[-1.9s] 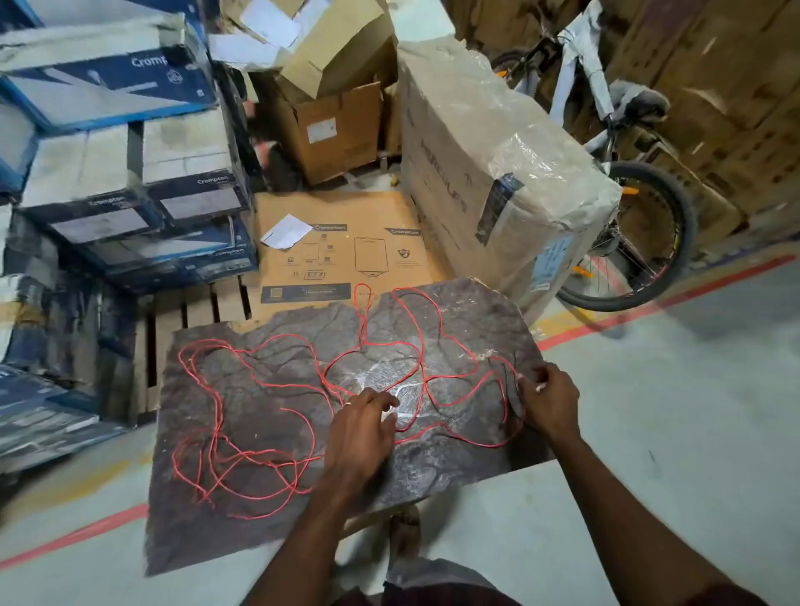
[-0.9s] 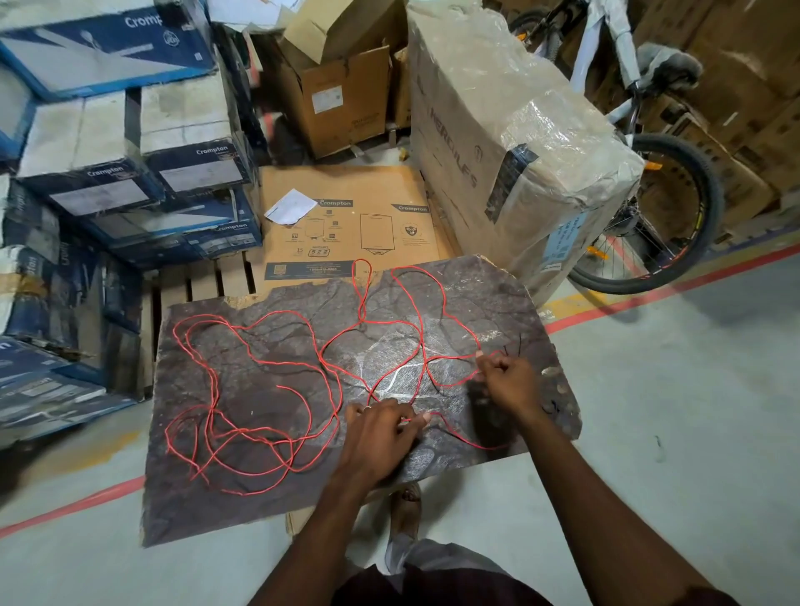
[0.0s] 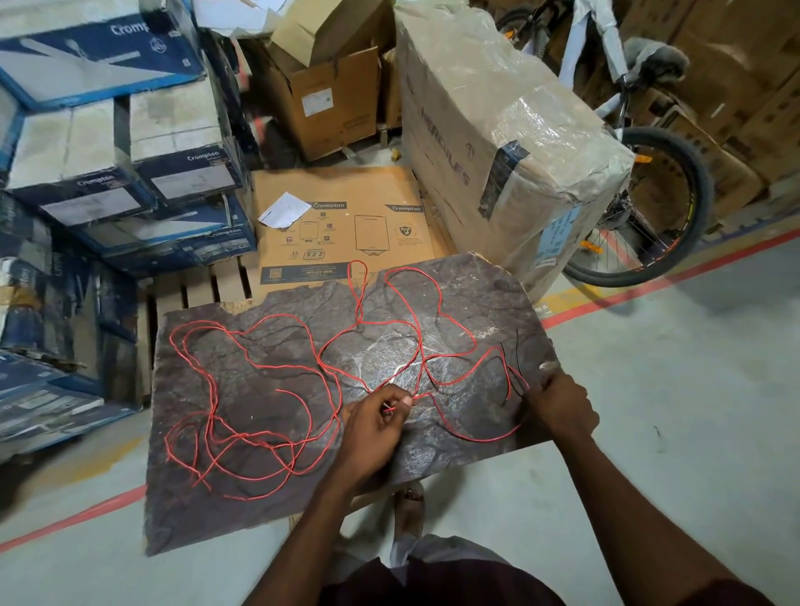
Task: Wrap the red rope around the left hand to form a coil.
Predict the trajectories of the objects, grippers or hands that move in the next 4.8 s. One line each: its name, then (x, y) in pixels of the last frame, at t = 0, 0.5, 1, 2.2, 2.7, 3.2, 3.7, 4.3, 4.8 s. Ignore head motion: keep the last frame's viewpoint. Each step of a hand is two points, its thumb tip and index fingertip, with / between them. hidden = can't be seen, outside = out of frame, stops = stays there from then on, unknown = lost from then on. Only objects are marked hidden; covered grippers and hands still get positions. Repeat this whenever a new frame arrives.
red rope: (419, 352) (417, 353) (412, 340) (317, 365) (249, 382) (203, 340) (104, 408) (152, 323) (157, 308)
left hand: (409, 399)/(412, 407) (407, 393)/(414, 401) (355, 308)/(393, 320) (265, 297)/(293, 315) (99, 287)/(57, 333) outside (21, 143)/(74, 145) (81, 332)/(197, 289) (9, 203)/(2, 221)
right hand: (529, 385)/(541, 392) (541, 346)/(538, 355) (486, 293)/(479, 292) (323, 274)/(327, 285) (296, 275)/(288, 296) (281, 378)/(293, 402) (148, 538)/(134, 505) (216, 125)/(226, 125) (255, 300)/(255, 320)

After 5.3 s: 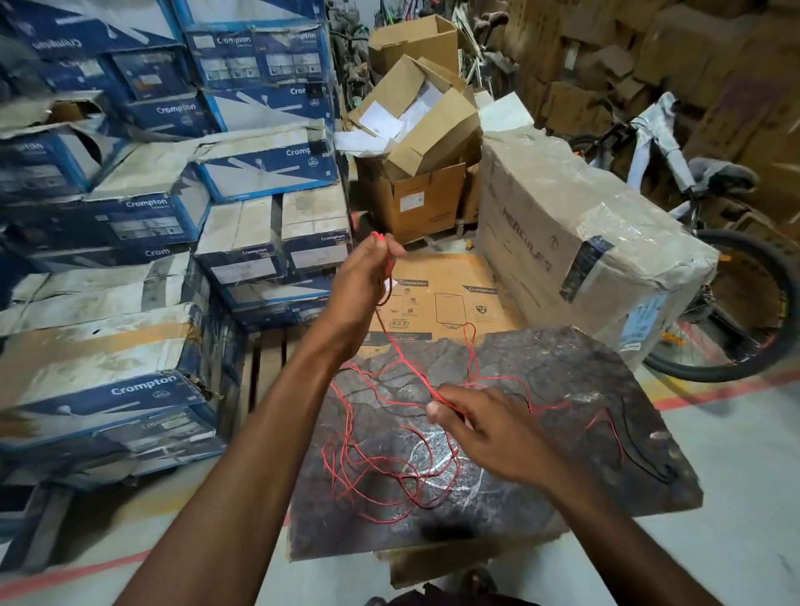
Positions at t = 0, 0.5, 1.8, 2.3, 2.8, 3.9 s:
red rope: (415, 369) (456, 340) (429, 327) (466, 347) (403, 319) (409, 307)
left hand: (386, 238)/(406, 257) (435, 322)/(463, 331) (399, 251)/(402, 277) (410, 321)/(432, 347) (376, 277)/(439, 282) (437, 306)/(431, 251)
right hand: (432, 403)/(450, 417) (492, 272)/(493, 272) (472, 346)/(453, 353) (482, 319)/(450, 316) (446, 353)/(451, 363) (470, 368)/(459, 361)

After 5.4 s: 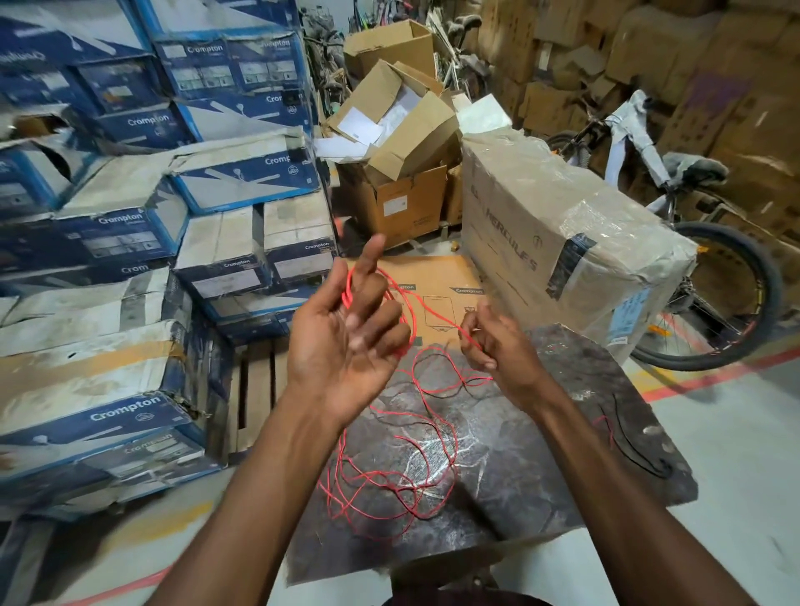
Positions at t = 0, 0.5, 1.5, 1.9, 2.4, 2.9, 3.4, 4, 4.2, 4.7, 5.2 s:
red rope: (398, 315) (388, 278) (419, 336) (384, 270) (375, 281) (430, 326) (434, 346) (356, 290) (373, 291) (425, 361) (369, 326)
left hand: (357, 261)/(396, 249) (349, 216)/(374, 201) (419, 289)/(499, 322) (379, 206)/(438, 187) (348, 223)/(364, 204) (453, 319)/(475, 359) (423, 310)/(480, 324) (329, 227)/(351, 200) (412, 279)/(407, 232) (432, 325)/(462, 411) (352, 267)/(342, 300)
right hand: (475, 298)/(459, 341) (485, 314)/(456, 337) (469, 267)/(476, 271) (469, 335)/(464, 360) (455, 408)/(451, 401) (487, 302)/(485, 305) (459, 311)/(459, 326) (459, 397)/(469, 418) (460, 394)/(473, 410) (469, 291)/(482, 291) (451, 345)/(477, 383)

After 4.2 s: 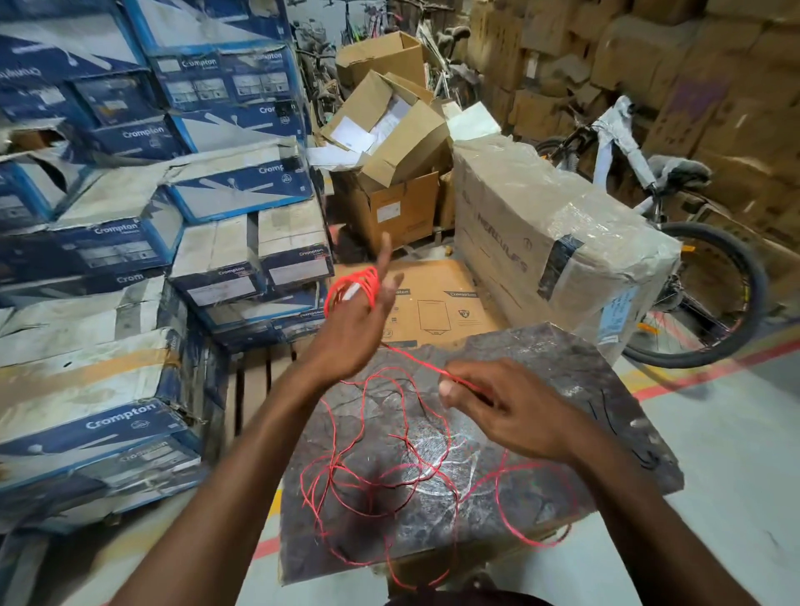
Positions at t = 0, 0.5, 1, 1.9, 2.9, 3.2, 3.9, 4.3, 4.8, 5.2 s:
red rope: (356, 287) (405, 351) (352, 319) (384, 330) (285, 278) (309, 270) (399, 386) (377, 330) (381, 339) (394, 375)
left hand: (393, 276)/(388, 231) (410, 316)/(440, 397) (334, 263)/(323, 293) (438, 338)/(473, 326) (255, 199)/(322, 168) (277, 197)/(302, 168) (409, 325)/(490, 364) (365, 259)/(412, 242) (419, 332)/(423, 301) (395, 316)/(487, 354)
right hand: (441, 384)/(454, 399) (445, 284)/(457, 284) (431, 337)/(457, 373) (498, 325)/(470, 341) (480, 373)/(486, 391) (434, 412)/(430, 434) (439, 310)/(439, 326) (438, 390)/(443, 418) (500, 352)/(500, 378) (475, 304)/(469, 313)

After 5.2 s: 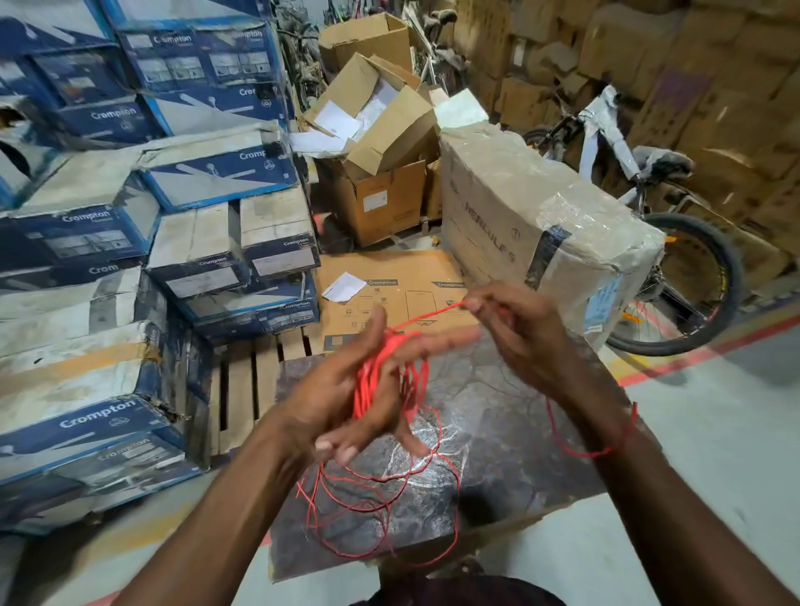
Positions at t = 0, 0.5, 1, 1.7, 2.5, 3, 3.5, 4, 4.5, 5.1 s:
red rope: (390, 372) (355, 315) (355, 349) (395, 358) (381, 322) (396, 345) (375, 323) (420, 315) (429, 340) (440, 344)
left hand: (392, 312)/(488, 350) (361, 251)/(383, 225) (398, 345)/(397, 345) (379, 303)/(347, 392) (400, 278)/(434, 268) (401, 288)/(448, 282) (361, 250)/(396, 228) (459, 293)/(500, 302) (389, 278)/(392, 351) (426, 268)/(405, 363)
right hand: (472, 298)/(465, 307) (420, 450)/(419, 446) (508, 368)/(494, 382) (444, 366)/(442, 364) (513, 338)/(515, 338) (491, 322)/(487, 309) (484, 373)/(475, 359) (483, 354)/(493, 338) (521, 324)/(500, 322) (493, 331)/(470, 359)

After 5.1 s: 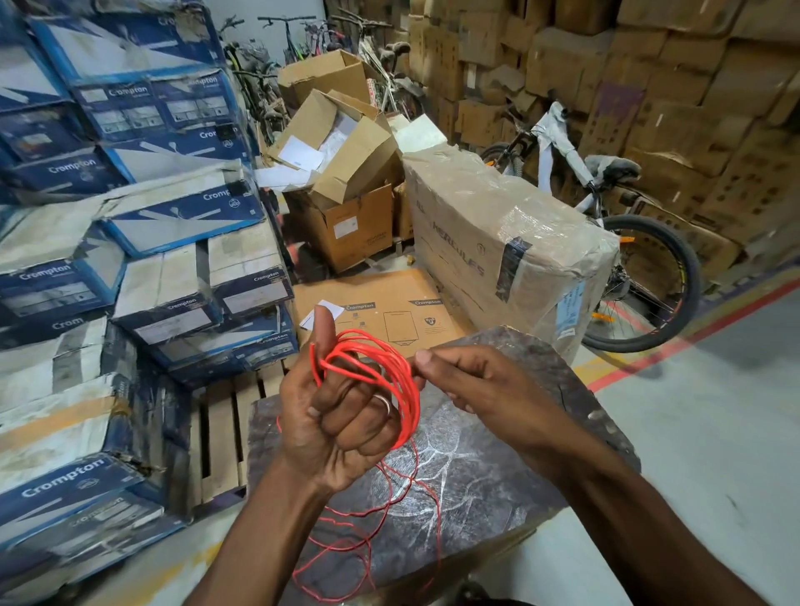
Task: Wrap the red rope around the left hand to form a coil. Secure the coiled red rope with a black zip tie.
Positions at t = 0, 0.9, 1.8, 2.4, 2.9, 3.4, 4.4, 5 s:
red rope: (372, 381) (412, 361) (411, 361) (475, 385) (500, 399) (518, 418) (510, 398) (475, 361)
black zip tie: (574, 422) (574, 422) (574, 422) (574, 422) (574, 422) (569, 410) (534, 377) (507, 378)
left hand: (347, 311)/(333, 407) (364, 293)/(382, 362) (381, 324)/(397, 357) (446, 350)/(457, 370) (473, 373)/(482, 386) (492, 395)/(502, 406) (484, 375)/(495, 387) (455, 345)/(457, 354)
right hand: (427, 361)/(411, 391) (436, 347)/(433, 369) (430, 352)/(426, 365) (504, 379)/(494, 391) (554, 426)/(555, 426) (587, 427)/(585, 428) (559, 398)/(553, 394) (531, 388)/(525, 380)

